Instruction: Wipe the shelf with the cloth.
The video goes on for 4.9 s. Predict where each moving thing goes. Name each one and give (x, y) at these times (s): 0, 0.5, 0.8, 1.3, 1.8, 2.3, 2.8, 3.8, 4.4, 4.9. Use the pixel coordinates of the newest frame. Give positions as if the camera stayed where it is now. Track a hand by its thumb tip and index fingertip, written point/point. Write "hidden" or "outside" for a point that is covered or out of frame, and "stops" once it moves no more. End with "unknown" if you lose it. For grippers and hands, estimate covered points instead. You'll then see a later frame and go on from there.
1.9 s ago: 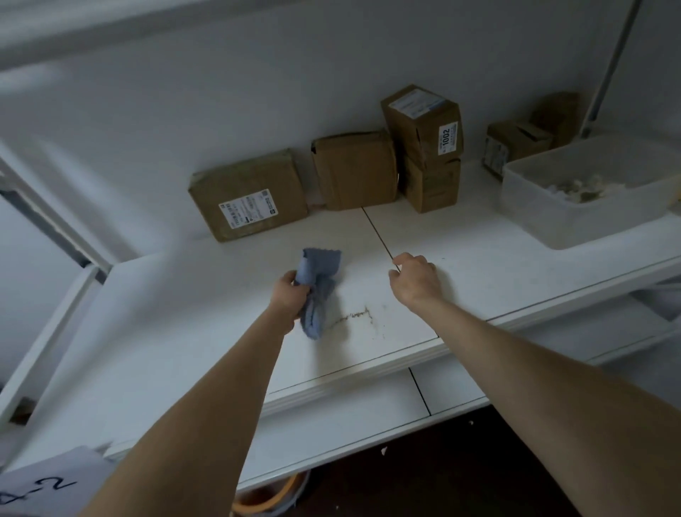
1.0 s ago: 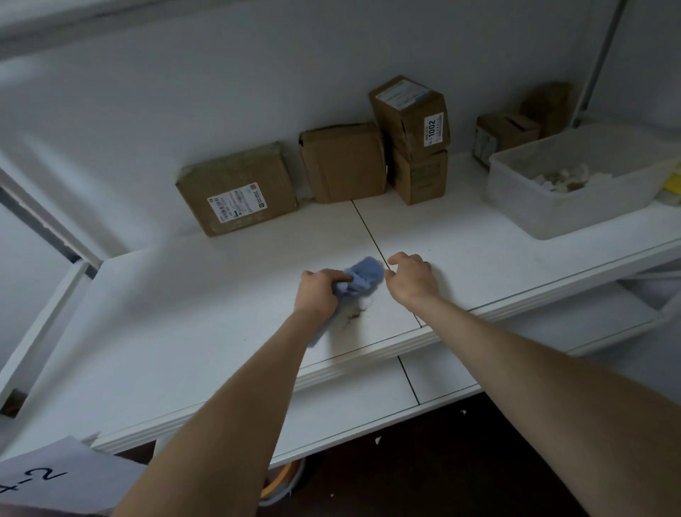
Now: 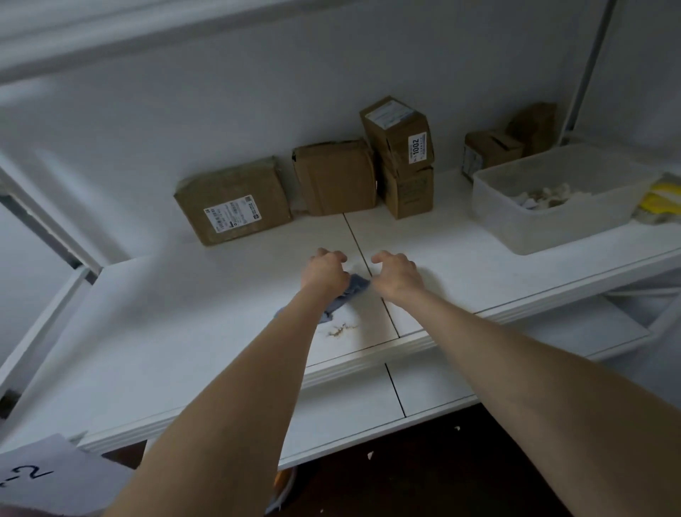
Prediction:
translucent plastic bin with paper scraps: (559, 198) (559, 198) (559, 198) (559, 198) (548, 201) (511, 214) (428, 257) (342, 349) (369, 431) (379, 450)
left hand: (341, 272)/(342, 256) (451, 212)/(448, 207) (510, 195)/(501, 194) (527, 185)/(521, 175) (504, 177)/(501, 166) (451, 191)/(445, 189) (354, 236)/(353, 233) (230, 333)/(226, 329) unknown
right hand: (375, 275)/(374, 255) (466, 217)/(470, 197) (527, 194)/(535, 186) (572, 194)/(586, 200) (586, 199)/(585, 202) (576, 212)/(578, 222) (496, 228)/(516, 233) (418, 293)/(418, 300) (450, 368)/(455, 374) (447, 392)/(446, 391)

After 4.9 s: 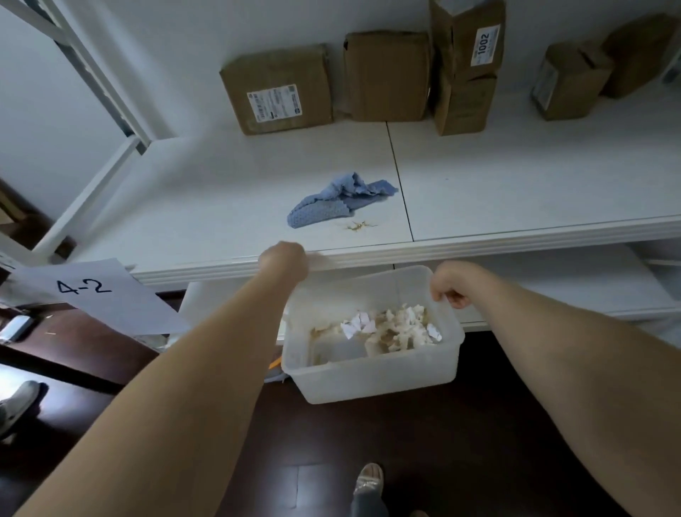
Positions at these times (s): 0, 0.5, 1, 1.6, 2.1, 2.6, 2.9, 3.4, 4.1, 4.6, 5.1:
blue cloth: (338, 200) (355, 187) (370, 206) (394, 244) (333, 215) (372, 229) (370, 225) (380, 221) (267, 233) (393, 232) (401, 221)
translucent plastic bin with paper scraps: (371, 335) (370, 323) (363, 316) (368, 323) (358, 320) (367, 323) (373, 328) (378, 328) (357, 328) (386, 328) (402, 324)
left hand: (290, 266)/(289, 267) (340, 199)/(339, 172) (346, 212)/(352, 207) (352, 243)/(369, 233) (319, 239)/(319, 226) (333, 236)/(350, 220) (349, 243)/(359, 235) (362, 241)/(368, 236) (266, 245)/(257, 241) (383, 244)/(383, 237) (393, 226)/(399, 215)
right hand: (445, 298)/(444, 297) (442, 297)/(444, 294) (432, 291)/(433, 287) (427, 293)/(429, 297) (428, 291)/(429, 290) (434, 297)/(437, 299) (437, 294)/(439, 296) (442, 293)/(444, 296) (433, 294)/(440, 296) (446, 297)/(448, 297) (473, 295)/(473, 297)

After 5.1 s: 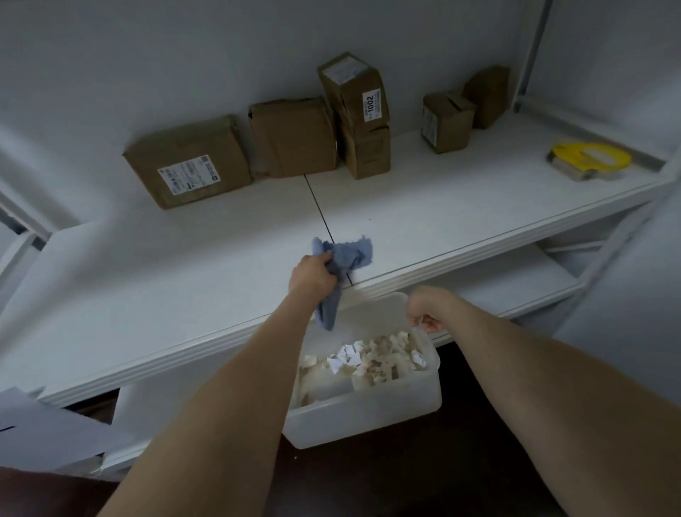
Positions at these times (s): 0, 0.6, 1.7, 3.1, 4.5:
blue cloth: (337, 269) (381, 255) (463, 202) (581, 227) (534, 178)
translucent plastic bin with paper scraps: (362, 370) (390, 351) (517, 298) (549, 282) (542, 289)
left hand: (331, 276)/(334, 263) (383, 265)/(383, 255) (473, 213)/(457, 197) (558, 222)/(577, 220) (531, 184)/(527, 176)
right hand: (418, 324)/(419, 326) (451, 313)/(450, 313) (591, 265)/(583, 267) (613, 260)/(617, 254) (612, 269)/(607, 274)

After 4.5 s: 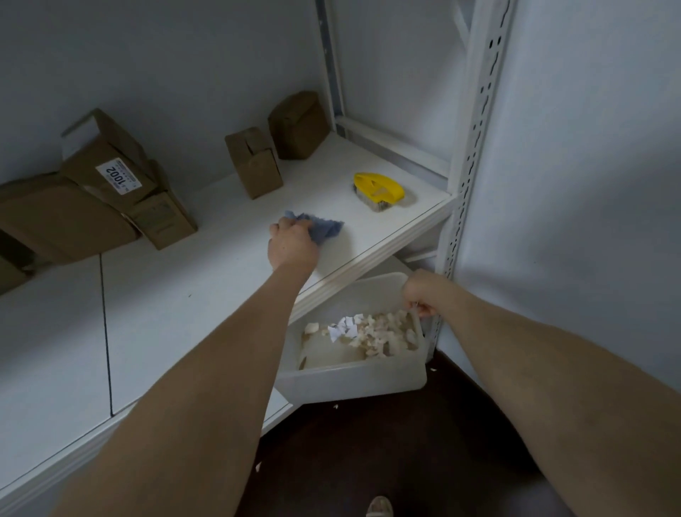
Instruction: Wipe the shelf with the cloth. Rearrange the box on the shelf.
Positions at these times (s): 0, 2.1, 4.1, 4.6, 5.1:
blue cloth: (315, 228) hidden hidden (304, 246) (304, 246)
translucent plastic bin with paper scraps: (353, 341) (470, 374) (454, 383) stops
left hand: (310, 237)/(310, 225) (434, 366)/(422, 366) (456, 338)/(455, 338) (458, 289)/(465, 291) (427, 201)/(432, 211)
right hand: (409, 306)/(410, 309) (475, 405)/(477, 414) unknown

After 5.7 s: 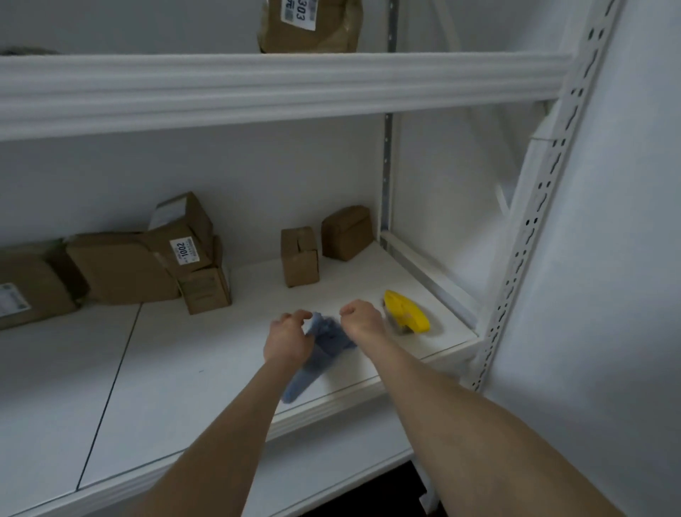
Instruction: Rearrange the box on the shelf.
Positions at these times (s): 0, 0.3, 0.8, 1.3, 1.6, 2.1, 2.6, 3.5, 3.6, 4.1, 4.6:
blue cloth: (320, 352) (315, 354) (303, 364) (359, 338) (380, 333) (390, 332) (374, 322) stops
yellow scrub brush: (404, 312) (404, 312) (404, 312) (404, 312) (414, 329) (412, 311) stops
small cardboard box with slit top: (300, 256) (300, 256) (300, 256) (300, 256) (300, 256) (300, 256) (300, 256) (283, 262) (278, 265) (276, 259) (276, 259)
left hand: (307, 329)/(308, 312) (316, 360)/(318, 348) (314, 357)/(306, 356) (357, 345)/(352, 340) (380, 340)/(370, 332) (382, 331)/(380, 327) (305, 275)/(295, 270) (272, 256)/(271, 262) (267, 259)/(266, 265) (322, 230)/(313, 232) (330, 221)/(326, 225)
right hand: (348, 312)/(343, 312) (319, 347)/(318, 345) (310, 341)/(302, 340) (372, 299)/(371, 281) (403, 312)/(401, 301) (386, 299)/(393, 279) (330, 271)/(332, 266) (277, 261)/(289, 258) (273, 264)/(283, 264) (338, 241)/(346, 241) (337, 230)/(340, 234)

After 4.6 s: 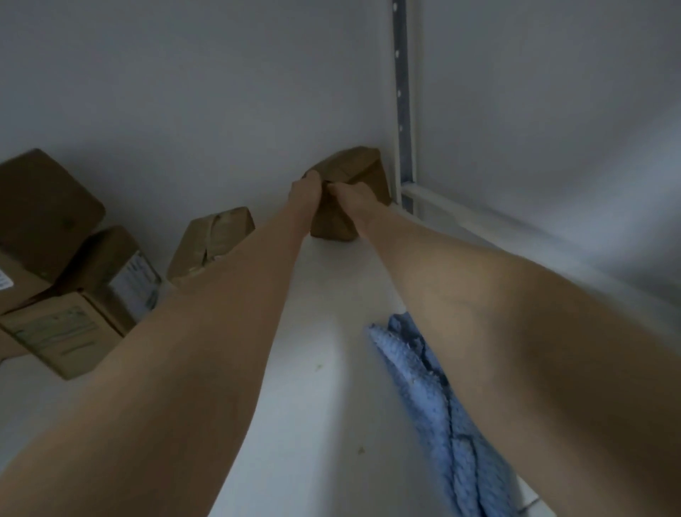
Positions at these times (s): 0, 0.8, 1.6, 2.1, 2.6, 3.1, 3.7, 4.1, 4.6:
cardboard box labeled 1002: (40, 224) (40, 224) (40, 224) (40, 224) (11, 227) outside outside outside outside
left hand: (311, 172)/(309, 183) (331, 193)/(335, 204) (53, 314)/(65, 307) unknown
right hand: (327, 186)/(336, 196) (369, 201)/(389, 197) (145, 265)/(206, 237) outside outside outside outside outside outside

